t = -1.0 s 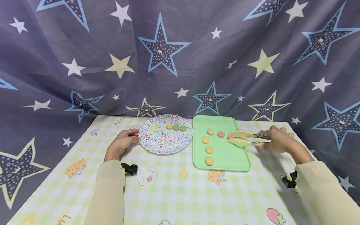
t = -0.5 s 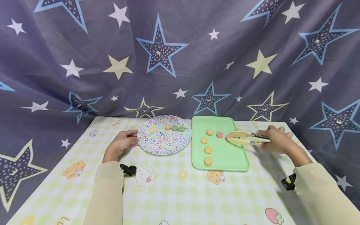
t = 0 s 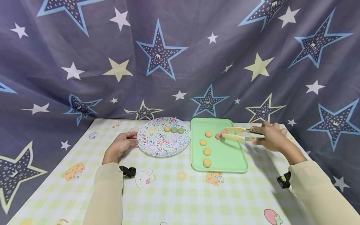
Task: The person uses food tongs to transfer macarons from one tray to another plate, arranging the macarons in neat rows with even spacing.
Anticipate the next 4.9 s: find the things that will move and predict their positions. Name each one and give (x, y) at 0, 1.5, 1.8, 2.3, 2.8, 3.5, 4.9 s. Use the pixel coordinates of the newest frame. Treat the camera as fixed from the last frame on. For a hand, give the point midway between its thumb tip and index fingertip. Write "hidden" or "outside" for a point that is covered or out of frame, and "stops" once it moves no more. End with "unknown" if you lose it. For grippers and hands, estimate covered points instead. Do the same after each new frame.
yellow food tongs: (244, 134) (211, 129) (205, 130) (200, 133) (198, 134) (198, 134) (231, 136)
pink macaron: (224, 132) (192, 130) (187, 131) (183, 134) (181, 135) stops
right hand: (245, 135) (211, 130) (207, 130) (202, 132) (198, 133) (199, 134) (232, 136)

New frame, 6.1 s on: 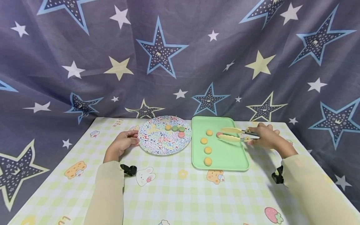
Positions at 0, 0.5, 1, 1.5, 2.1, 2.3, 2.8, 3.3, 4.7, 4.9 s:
yellow food tongs: (239, 135) (238, 136) (238, 136) (237, 134) (232, 127) (229, 126) (220, 125) (212, 126) (190, 131) (190, 131)
pink macaron: (219, 134) (220, 134) (220, 134) (218, 132) (212, 126) (209, 125) (201, 126) (192, 128) (174, 133) (174, 133)
right hand: (242, 135) (241, 136) (241, 135) (239, 133) (234, 127) (231, 125) (222, 124) (214, 125) (192, 130) (192, 130)

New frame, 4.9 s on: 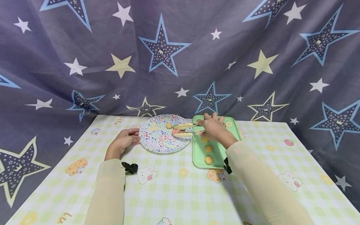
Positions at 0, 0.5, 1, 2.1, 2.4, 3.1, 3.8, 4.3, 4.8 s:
yellow food tongs: (192, 129) (192, 129) (198, 126) (225, 130) (229, 131) (229, 133) (228, 132) (227, 131) (223, 127)
orange-yellow macaron: (210, 132) (210, 132) (210, 132) (210, 132) (210, 132) (210, 132) (210, 131) (209, 130) (206, 125)
right hand: (193, 129) (193, 128) (199, 126) (225, 130) (230, 131) (231, 133) (230, 132) (228, 131) (225, 126)

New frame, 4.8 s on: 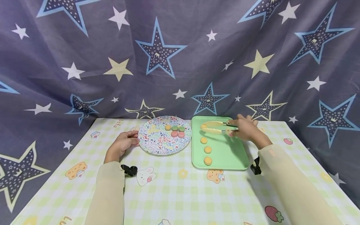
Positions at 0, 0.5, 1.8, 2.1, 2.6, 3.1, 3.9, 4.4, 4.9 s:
yellow food tongs: (222, 128) (212, 124) (192, 127) (189, 127) (184, 129) (183, 130) (187, 127) (198, 129) (211, 132)
orange-yellow macaron: (204, 126) (195, 124) (175, 127) (173, 128) (168, 130) (166, 132) stops
right hand: (223, 127) (213, 123) (194, 127) (190, 127) (184, 128) (183, 129) (188, 128) (200, 128) (213, 133)

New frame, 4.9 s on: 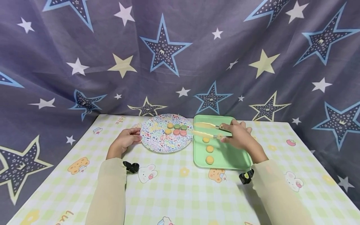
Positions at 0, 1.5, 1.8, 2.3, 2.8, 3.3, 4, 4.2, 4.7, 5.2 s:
yellow food tongs: (214, 131) (230, 147) (230, 148) (230, 147) (230, 146) (229, 143) (218, 139) (215, 138) (206, 137) (201, 136)
orange-yellow macaron: (210, 149) (210, 149) (210, 149) (210, 148) (210, 147) (208, 144) (199, 139) (195, 139) (187, 138) (184, 137)
right hand: (216, 132) (232, 146) (232, 146) (233, 146) (232, 145) (231, 143) (220, 138) (217, 137) (208, 136) (202, 135)

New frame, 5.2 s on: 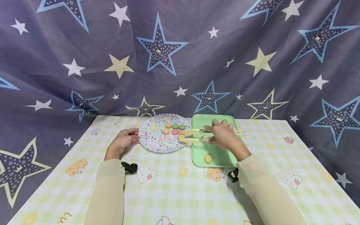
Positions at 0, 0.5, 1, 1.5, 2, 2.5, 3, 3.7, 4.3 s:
yellow food tongs: (199, 136) (198, 136) (199, 135) (213, 135) (222, 137) (224, 139) (224, 139) (224, 136) (216, 130)
orange-yellow macaron: (204, 137) (204, 137) (204, 137) (204, 137) (204, 137) (204, 138) (204, 138) (204, 136) (196, 131)
right hand: (200, 135) (199, 134) (201, 134) (214, 135) (223, 138) (226, 139) (226, 139) (226, 135) (217, 130)

